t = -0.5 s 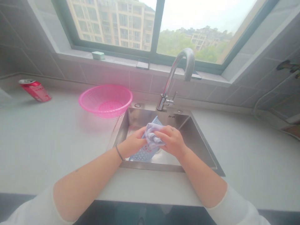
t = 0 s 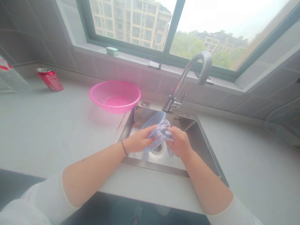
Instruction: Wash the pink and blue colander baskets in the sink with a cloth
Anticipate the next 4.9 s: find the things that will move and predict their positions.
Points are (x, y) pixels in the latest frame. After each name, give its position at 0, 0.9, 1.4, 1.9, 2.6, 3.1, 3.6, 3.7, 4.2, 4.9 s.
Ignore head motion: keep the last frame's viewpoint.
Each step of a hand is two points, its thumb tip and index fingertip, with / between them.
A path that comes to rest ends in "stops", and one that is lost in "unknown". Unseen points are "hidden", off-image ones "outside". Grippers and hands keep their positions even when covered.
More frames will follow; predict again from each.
blue colander basket: (152, 127) (155, 128) (156, 128) (152, 126) (151, 125) (153, 126) (155, 128) (155, 128) (154, 126) (156, 137)
pale lavender cloth: (163, 134) (173, 129) (174, 129) (167, 133) (167, 132) (166, 133) (174, 130) (168, 133) (164, 138) (180, 128)
left hand: (159, 141)/(165, 131) (158, 141)/(167, 129) (158, 140)/(167, 128) (157, 139)/(165, 127) (154, 138)/(160, 129) (156, 140)/(151, 136) (154, 140)/(150, 137) (153, 140)/(150, 137) (153, 141)/(150, 138) (153, 141)/(156, 134)
right hand: (166, 135)/(164, 131) (172, 130)/(171, 127) (171, 131)/(170, 128) (167, 135)/(165, 132) (168, 133)/(166, 129) (166, 135)/(164, 133) (170, 132)/(168, 129) (166, 136)/(165, 134) (165, 137)/(164, 135) (179, 125)/(179, 122)

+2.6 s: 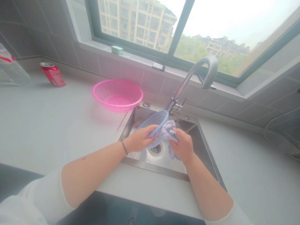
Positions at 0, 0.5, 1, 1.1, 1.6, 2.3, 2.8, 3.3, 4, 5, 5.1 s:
blue colander basket: (153, 126) (154, 127) (157, 129) (157, 129) (156, 128) (157, 138) (155, 140) (155, 137) (154, 128) (152, 137) (151, 139)
pale lavender cloth: (169, 134) (167, 135) (175, 132) (169, 135) (165, 139) (181, 131) (172, 131) (173, 131) (164, 136) (178, 133) (176, 134)
left hand: (155, 139)/(162, 131) (157, 141)/(152, 137) (155, 141)/(151, 138) (154, 141)/(151, 138) (154, 143)/(151, 139) (154, 143)/(157, 135) (158, 146)/(167, 126) (155, 143)/(163, 125) (153, 142)/(163, 124) (152, 141)/(160, 125) (153, 140)/(161, 127)
right hand: (170, 135)/(168, 131) (168, 138)/(166, 135) (172, 134)/(170, 131) (168, 138)/(167, 136) (167, 139)/(165, 137) (181, 127)/(181, 125) (171, 134)/(169, 130) (171, 135)/(169, 132) (167, 139)/(165, 136) (177, 127)/(177, 128) (174, 130)/(173, 130)

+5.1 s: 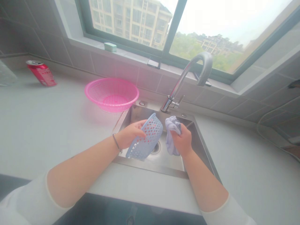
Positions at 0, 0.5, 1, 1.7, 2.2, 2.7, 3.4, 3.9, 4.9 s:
blue colander basket: (147, 137) (150, 137) (147, 131) (151, 130) (150, 126) (151, 127) (149, 138) (144, 142) (141, 141)
pale lavender cloth: (172, 132) (166, 132) (158, 138) (168, 130) (168, 128) (168, 131) (172, 130) (171, 131) (168, 131)
left hand: (149, 138)/(157, 125) (150, 146)/(164, 129) (152, 144)/(162, 128) (151, 146)/(163, 128) (152, 140)/(160, 122) (152, 140)/(160, 122) (150, 140)/(156, 125) (148, 138)/(150, 131) (145, 127)/(143, 130)
right hand: (170, 128)/(170, 128) (164, 135)/(162, 132) (159, 140)/(158, 138) (167, 133)/(165, 129) (167, 131)/(165, 126) (166, 135)/(166, 131) (170, 125)/(171, 128) (170, 127)/(170, 129) (167, 129)/(167, 128)

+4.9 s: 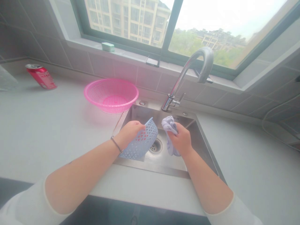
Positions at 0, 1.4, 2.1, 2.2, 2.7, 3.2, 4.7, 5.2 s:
blue colander basket: (142, 141) (144, 142) (146, 143) (147, 143) (149, 142) (153, 141) stops
left hand: (146, 128)/(144, 130) (146, 129)/(143, 132) (149, 132)/(147, 137) unknown

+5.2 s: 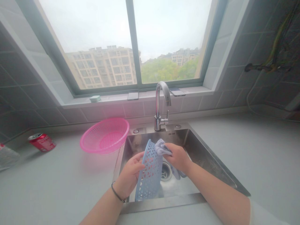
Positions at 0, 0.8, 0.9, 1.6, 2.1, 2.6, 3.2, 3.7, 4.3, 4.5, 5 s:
blue colander basket: (150, 171) (149, 171) (149, 171) (149, 170) (144, 157) (144, 163) (143, 166) (144, 166) (149, 173) (147, 175) (152, 173)
pale lavender cloth: (162, 149) (162, 149) (162, 149) (163, 149) (163, 152) (163, 151) (157, 159) (157, 164) (160, 153) (154, 164) (159, 155)
left hand: (149, 166)/(152, 153) (147, 167)/(151, 154) (147, 168)/(151, 154) (146, 169)/(152, 154) (151, 170)/(155, 152) (151, 170)/(156, 154) (150, 171)/(155, 154) (152, 174)/(153, 155) (147, 182)/(156, 153) (151, 182)/(157, 154) (157, 176)/(156, 155)
right hand: (163, 153)/(160, 149) (163, 153)/(160, 150) (163, 153)/(160, 150) (164, 153)/(161, 151) (163, 155)/(160, 150) (163, 154)/(161, 151) (160, 160)/(158, 158) (161, 160)/(158, 158) (161, 157)/(158, 154) (160, 162)/(155, 159) (160, 158)/(157, 155)

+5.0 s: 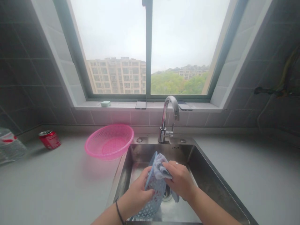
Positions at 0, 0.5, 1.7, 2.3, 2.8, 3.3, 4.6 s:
blue colander basket: (153, 189) (151, 185) (152, 187) (152, 185) (154, 177) (157, 177) (156, 175)
pale lavender cloth: (162, 169) (155, 177) (160, 173) (155, 179) (163, 168) (168, 162) (170, 159)
left hand: (158, 194)/(159, 169) (157, 191)/(156, 168) (156, 194)/(160, 171) (157, 193)/(159, 169) (156, 191)/(160, 168) (156, 190)/(160, 167) (155, 187)/(156, 163)
right hand: (163, 173)/(159, 169) (160, 177)/(157, 175) (162, 172)/(161, 171) (160, 176)/(160, 176) (163, 171)/(162, 169) (163, 170)/(163, 167) (169, 161)/(168, 160)

